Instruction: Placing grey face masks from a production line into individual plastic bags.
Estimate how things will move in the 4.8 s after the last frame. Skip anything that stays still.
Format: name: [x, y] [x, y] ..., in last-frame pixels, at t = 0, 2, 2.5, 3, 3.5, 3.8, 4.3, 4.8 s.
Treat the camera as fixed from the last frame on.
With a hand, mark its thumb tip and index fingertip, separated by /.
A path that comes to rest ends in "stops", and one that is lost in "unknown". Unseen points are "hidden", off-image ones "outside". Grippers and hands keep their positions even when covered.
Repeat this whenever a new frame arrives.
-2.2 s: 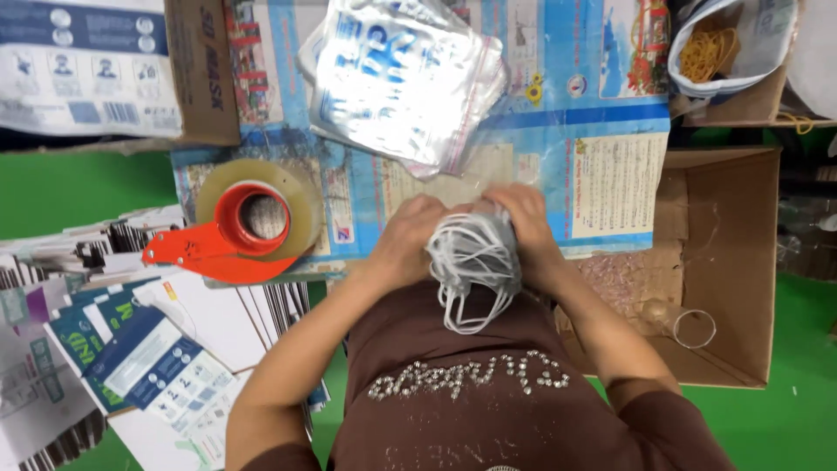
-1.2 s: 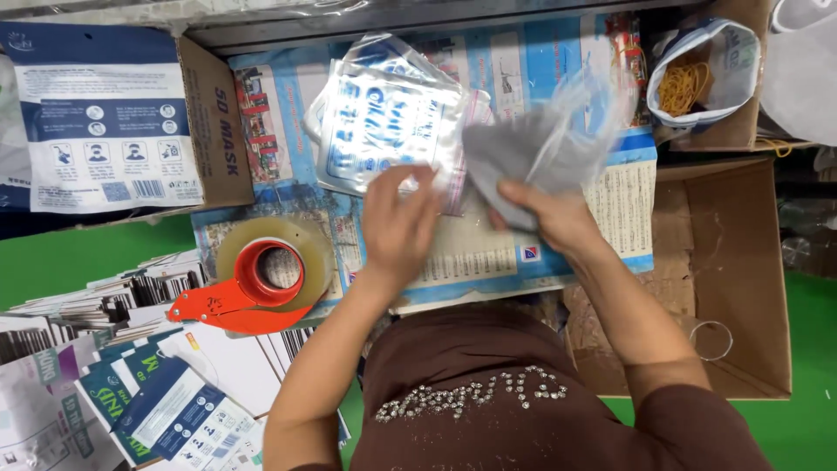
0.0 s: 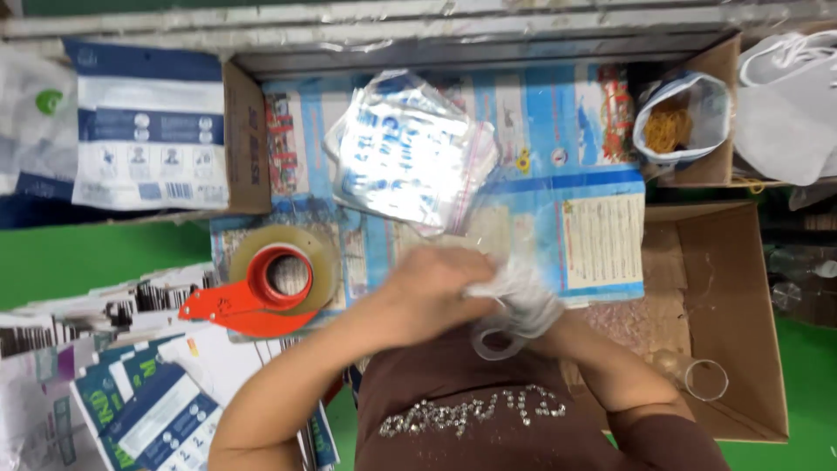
stack of grey face masks: [517, 298] [501, 288] [500, 305] [484, 344] [474, 332] [457, 280] hidden hidden
clear plastic bag with blue print: [490, 281] [496, 275] [493, 297] [478, 337] [471, 331] [459, 276] hidden hidden
left hand: [493, 308]/[482, 281] [489, 241]/[505, 229] [486, 248]/[502, 235] [442, 282]/[460, 261] [420, 327]/[422, 315] [377, 271]/[377, 262] [179, 144]/[156, 104] [251, 252]/[225, 201]
right hand: [472, 308]/[466, 279] [675, 340]/[684, 336] [562, 264]/[557, 238] [528, 272]/[520, 263] [528, 290]/[519, 275] [524, 200]/[520, 170] outside outside

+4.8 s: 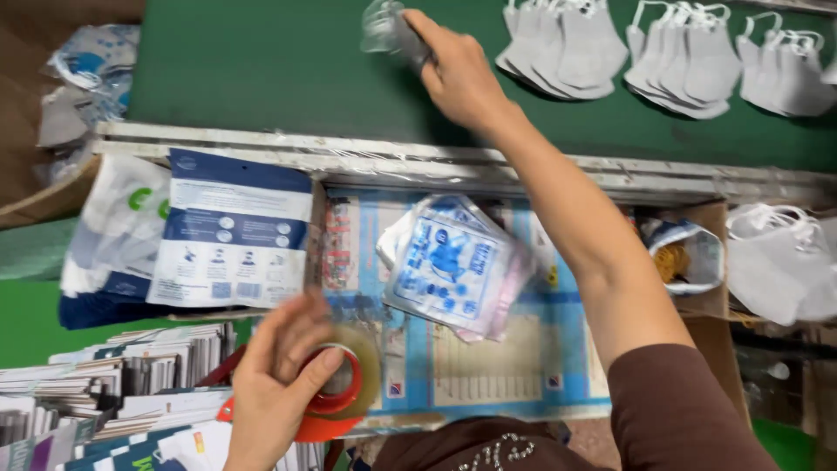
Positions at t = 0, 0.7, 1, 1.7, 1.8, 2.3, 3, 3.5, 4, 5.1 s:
stack of grey face masks: [403, 37] [459, 372] [492, 375] [499, 416] [498, 431] [513, 438] [539, 312] [525, 334] [497, 290] [503, 394]
clear plastic bag with blue print: [449, 271] [449, 271] [449, 271] [449, 271] [449, 271] [449, 271] [458, 267] [459, 278] [433, 272] [505, 391]
left hand: [333, 352]/[308, 300] [449, 393]/[444, 347] [468, 442]/[472, 383] [485, 427]/[492, 396] [490, 431]/[501, 399] [505, 420]/[524, 408] [486, 306]/[488, 297] [458, 311]/[457, 303] [448, 285]/[447, 283] [521, 435]/[514, 389]
right hand: [432, 70]/[417, 16] [473, 400]/[477, 353] [504, 435]/[501, 379] [494, 398]/[492, 359] [494, 404]/[491, 369] [502, 413]/[487, 366] [522, 327]/[518, 300] [507, 353]/[527, 316] [494, 314]/[496, 292] [500, 417]/[493, 384]

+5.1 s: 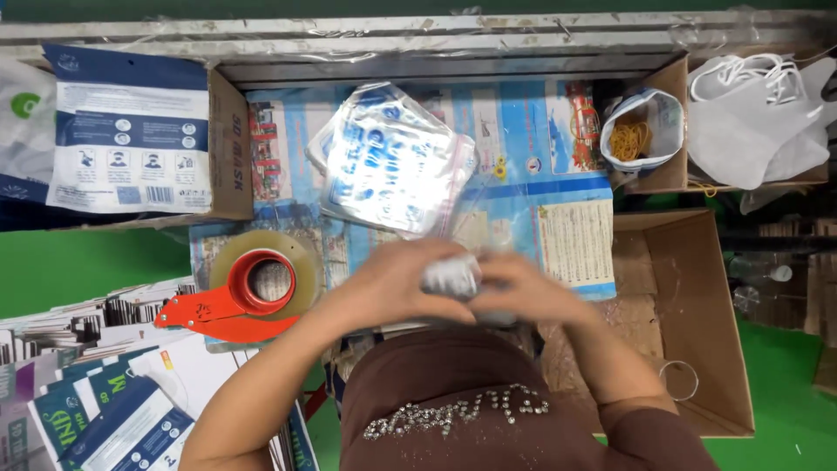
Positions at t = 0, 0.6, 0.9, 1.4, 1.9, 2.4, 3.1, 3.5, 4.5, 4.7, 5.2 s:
stack of grey face masks: [460, 281] [449, 272] [461, 291] [478, 294] [494, 287] [510, 333] [351, 164] hidden hidden hidden hidden
stack of grey face masks: hidden hidden hidden hidden hidden hidden hidden outside [404, 241] [424, 283] [442, 259]
clear plastic bag with blue print: [460, 277] [455, 249] [463, 269] [479, 277] [495, 270] [511, 327] [344, 164] hidden hidden hidden hidden
left hand: [467, 314]/[465, 272] [448, 241]/[447, 239] [456, 263]/[445, 208] [460, 268]/[453, 208] [475, 251]/[486, 234] [432, 293]/[448, 299] [287, 187]/[285, 173] [256, 192]/[254, 164] [419, 264]/[406, 225] [423, 284]/[404, 221] [424, 296]/[423, 263]
right hand: [463, 307]/[457, 276] [485, 238]/[493, 221] [467, 221]/[465, 198] [566, 202]/[570, 192] [620, 300]/[620, 294] [552, 273]/[550, 275] [512, 142]/[514, 119] outside [466, 290]/[459, 209] [444, 298]/[449, 240] [452, 297]/[458, 240]

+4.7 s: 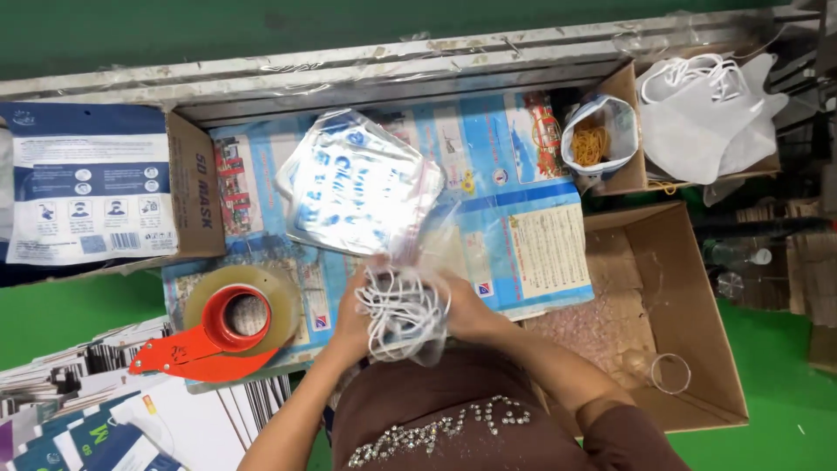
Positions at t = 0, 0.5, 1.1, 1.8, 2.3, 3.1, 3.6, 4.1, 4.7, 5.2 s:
stack of grey face masks: [405, 314] [420, 289] [464, 280] [437, 327] [441, 342] [455, 199] [459, 230] [469, 292] [432, 304] [427, 327]
clear plastic bag with blue print: [360, 192] [360, 192] [360, 192] [360, 192] [360, 192] [346, 184] [327, 198] [417, 288] [426, 287] [407, 311]
left hand: [404, 316]/[379, 257] [407, 327]/[403, 295] [333, 297]/[419, 299] [421, 330]/[433, 287] [417, 320]/[432, 291] [391, 204]/[388, 196] [390, 246]/[388, 238] [438, 312]/[432, 282] [431, 297]/[421, 280] [424, 309]/[417, 253]
right hand: [427, 326]/[426, 269] [434, 325]/[433, 270] [474, 296]/[466, 271] [437, 312]/[430, 276] [447, 307]/[435, 275] [434, 229]/[435, 215] [447, 251]/[439, 232] [441, 320]/[425, 290] [453, 291]/[451, 278] [428, 269]/[425, 256]

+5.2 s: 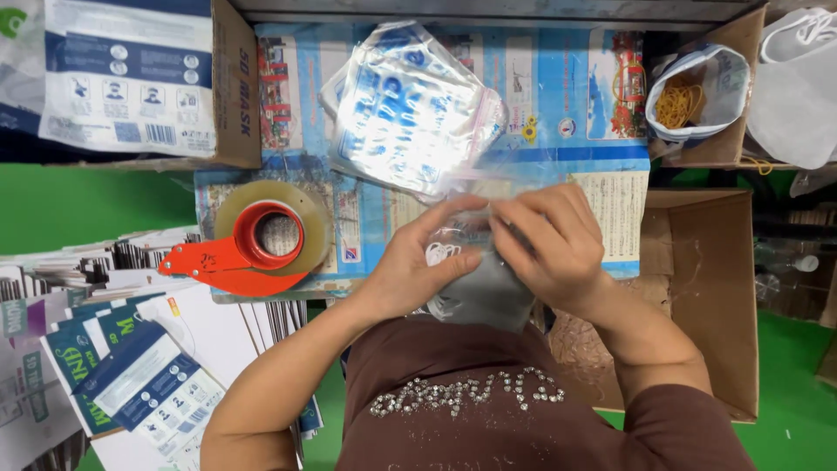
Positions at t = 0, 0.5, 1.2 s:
stack of grey face masks: [481, 281] [478, 273] [496, 272]
clear plastic bag with blue print: [481, 259] [479, 254] [506, 249]
left hand: [480, 262]/[480, 201] [471, 263]/[459, 181] [474, 231]/[490, 212]
right hand: [494, 219]/[498, 203] [475, 195]/[477, 177] [655, 303]/[654, 309]

